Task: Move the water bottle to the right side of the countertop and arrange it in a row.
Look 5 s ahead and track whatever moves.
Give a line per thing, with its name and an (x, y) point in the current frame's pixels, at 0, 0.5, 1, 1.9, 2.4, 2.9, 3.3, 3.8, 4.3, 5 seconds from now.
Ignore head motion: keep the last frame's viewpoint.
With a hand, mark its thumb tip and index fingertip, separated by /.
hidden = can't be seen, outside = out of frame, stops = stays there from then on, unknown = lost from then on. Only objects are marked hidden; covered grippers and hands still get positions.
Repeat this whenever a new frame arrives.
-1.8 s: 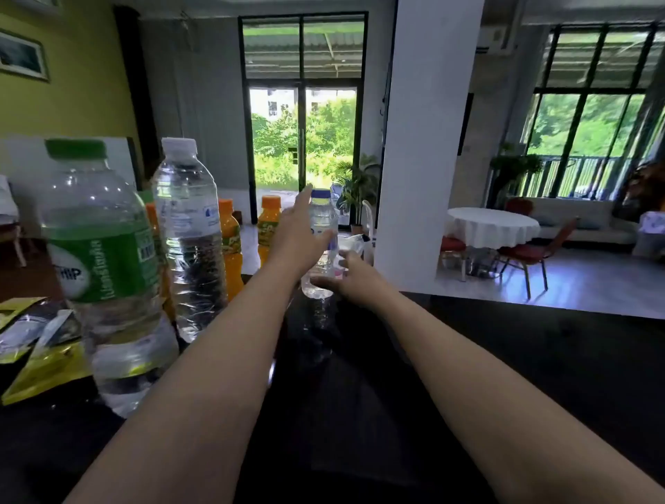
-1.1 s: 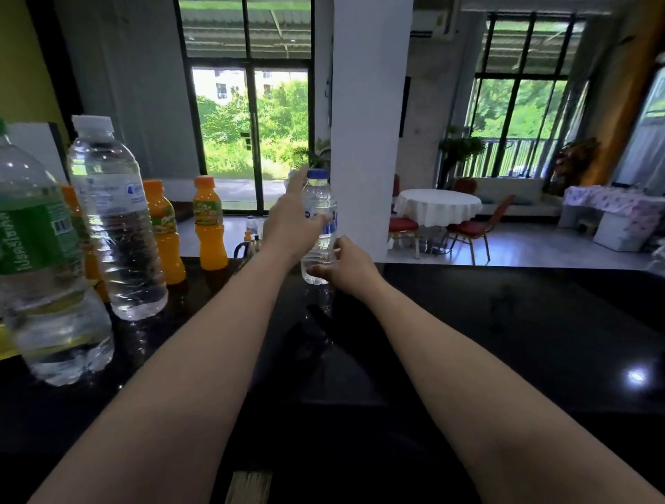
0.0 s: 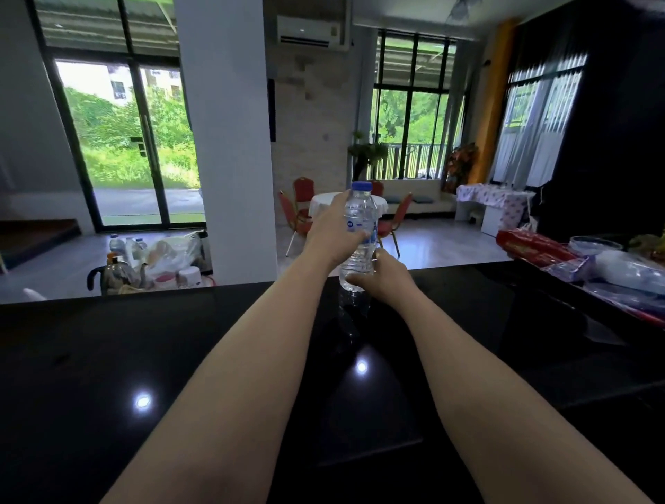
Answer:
water bottle with green cap and label: outside outside outside outside outside outside outside (203, 261) (287, 227) (320, 217)
left hand: (367, 232)/(352, 191) (373, 229)/(355, 189) (365, 240)/(341, 205) outside unknown
right hand: (348, 274)/(360, 258) (352, 265)/(361, 252) (354, 266)/(371, 250) outside/(40, 304) outside outside outside (192, 335)/(234, 293) (276, 279)/(307, 245) (312, 262)/(340, 236)

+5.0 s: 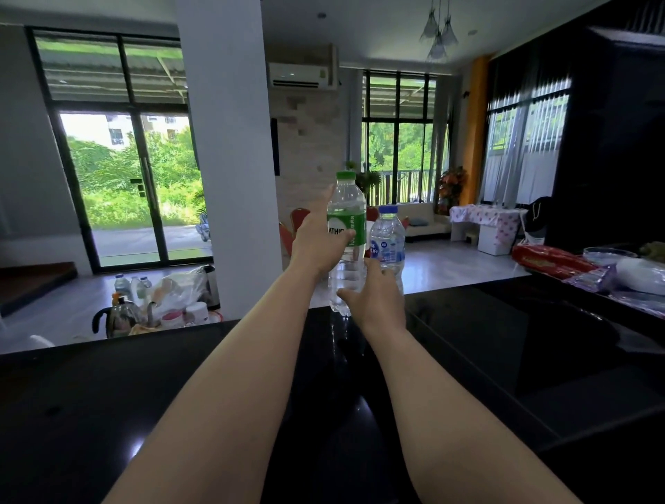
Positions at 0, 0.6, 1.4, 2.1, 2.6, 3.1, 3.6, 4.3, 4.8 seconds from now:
water bottle with white cap: outside outside outside outside outside outside (177, 294) (293, 251) (308, 244)
left hand: (354, 233)/(332, 184) (362, 233)/(332, 185) (70, 333)/(67, 286) outside outside outside (184, 250)/(143, 189) (302, 252)/(271, 183) (319, 247)/(286, 185)
right hand: (341, 288)/(366, 260) (350, 288)/(375, 259) (102, 370)/(168, 307) outside outside outside (159, 356)/(215, 327) (285, 288)/(310, 269) (302, 279)/(329, 262)

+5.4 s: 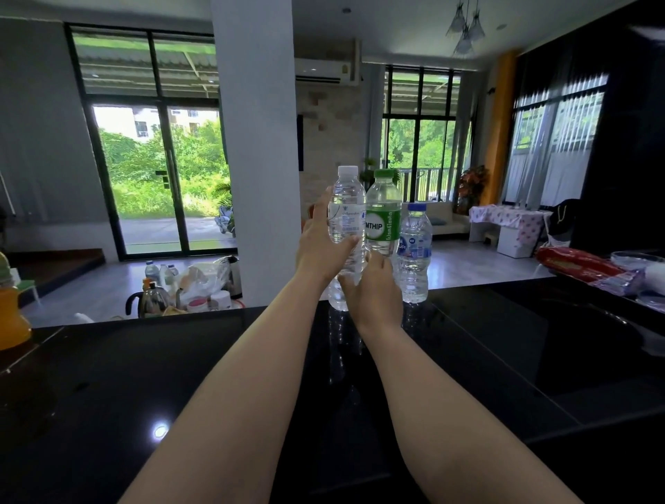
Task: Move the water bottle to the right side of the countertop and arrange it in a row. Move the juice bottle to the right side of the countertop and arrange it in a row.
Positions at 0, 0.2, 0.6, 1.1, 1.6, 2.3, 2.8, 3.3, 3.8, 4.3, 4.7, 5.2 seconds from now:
orange juice bottle: (8, 303) (8, 303) (8, 303) (8, 303) (8, 303) (36, 288) (184, 280) (278, 283) (302, 267) (312, 263) stops
left hand: (358, 236)/(329, 185) (351, 239)/(316, 188) (215, 273)/(205, 247) outside (7, 250)/outside (10, 255)/(5, 224) (170, 240)/(156, 215) (280, 267)/(275, 223) (304, 256)/(295, 212) (316, 253)/(306, 211) (299, 265)/(280, 228) (52, 298)/(50, 266)
right hand: (344, 271)/(369, 255) (348, 276)/(370, 262) (280, 299)/(315, 271) (31, 338)/(87, 299) outside/(54, 291) (15, 326)/(61, 304) (172, 315)/(201, 299) (269, 314)/(283, 304) (299, 295)/(314, 290) (316, 290)/(326, 283) (311, 285)/(329, 272) (133, 303)/(176, 262)

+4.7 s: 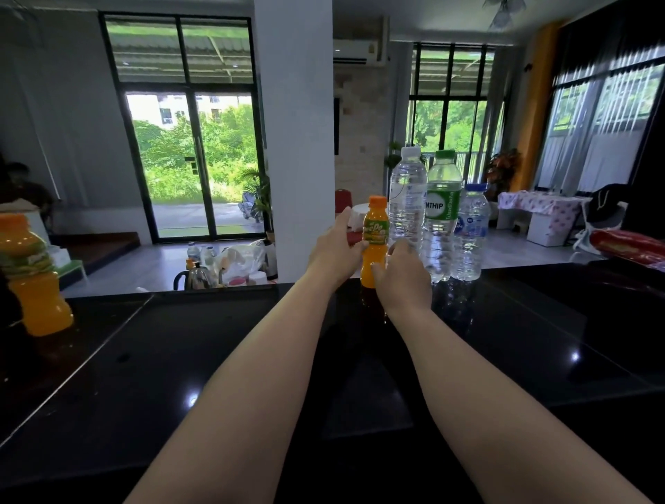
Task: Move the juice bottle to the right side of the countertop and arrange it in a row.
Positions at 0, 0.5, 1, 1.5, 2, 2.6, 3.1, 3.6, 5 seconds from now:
orange juice bottle: (31, 275) (31, 275) (31, 275) (35, 275) (77, 273) (313, 259) (393, 264) (391, 258) (386, 252)
orange juice bottle: outside outside outside outside outside (263, 284) (355, 279) (354, 279) (359, 270)
left hand: (366, 241)/(347, 206) (180, 261)/(170, 235) outside outside outside (266, 258)/(255, 204) (362, 256)/(355, 206) (364, 267)/(354, 205) (371, 254)/(345, 204)
right hand: (376, 260)/(392, 248) (239, 268)/(268, 234) (11, 278)/(67, 232) outside/(47, 240) (46, 268)/(85, 239) (293, 252)/(319, 227) (378, 254)/(399, 232) (378, 261)/(401, 236) (385, 262)/(411, 240)

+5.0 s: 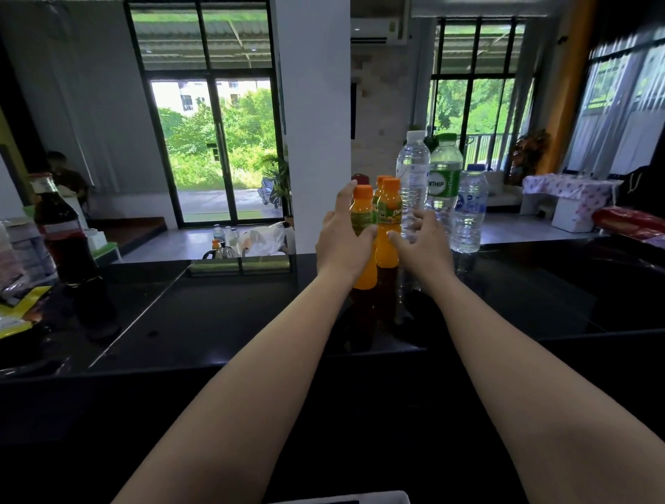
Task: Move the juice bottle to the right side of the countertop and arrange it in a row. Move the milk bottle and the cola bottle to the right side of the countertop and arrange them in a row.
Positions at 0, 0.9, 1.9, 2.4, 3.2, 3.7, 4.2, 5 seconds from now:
orange juice bottle: (390, 223) (384, 203) stops
orange juice bottle: (364, 237) (397, 230) (396, 220) stops
milk bottle with blue cap: outside outside outside outside (3, 237) (95, 224) (255, 232) (294, 236)
glass cola bottle: (62, 231) (62, 231) (62, 231) (62, 231) (64, 226) (158, 220) (308, 224) (340, 225)
left hand: (374, 223)/(352, 181) (401, 229)/(393, 210) (299, 254)/(287, 232) (77, 238)/(59, 210) (13, 231)/outside (96, 205)/(75, 169) (266, 210)/(247, 173) (302, 227)/(277, 197)
right hand: (388, 232)/(412, 213) (388, 248)/(400, 232) (337, 240)/(358, 207) (139, 244)/(165, 214) (38, 233)/(75, 212) (135, 221)/(164, 201) (286, 221)/(316, 202) (324, 205)/(348, 187)

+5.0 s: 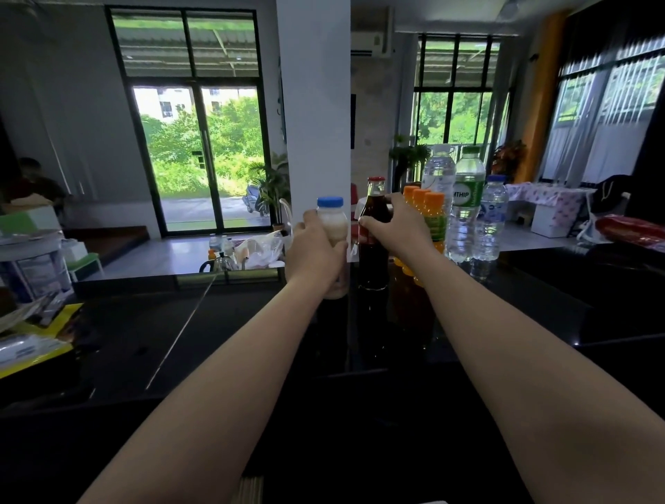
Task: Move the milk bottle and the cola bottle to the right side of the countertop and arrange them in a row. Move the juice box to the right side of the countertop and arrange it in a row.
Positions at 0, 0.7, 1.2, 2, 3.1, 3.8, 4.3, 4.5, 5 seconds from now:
milk bottle with blue cap: (332, 247) (339, 234) (341, 232) (351, 228) (353, 240) (353, 240) (353, 240) hidden hidden
glass cola bottle: (374, 235) (373, 223) (377, 222) (378, 222) (388, 243) (388, 243) (388, 243) hidden hidden
left hand: (342, 238)/(316, 208) (348, 227)/(327, 206) (346, 225)/(327, 205) (356, 226)/(338, 201) (337, 287)/(316, 267) outside/(359, 482) outside outside outside
right hand: (361, 215)/(382, 198) (361, 208)/(376, 198) (368, 207)/(384, 195) (368, 208)/(389, 188) (392, 263)/(409, 236) outside/(440, 461) outside outside outside

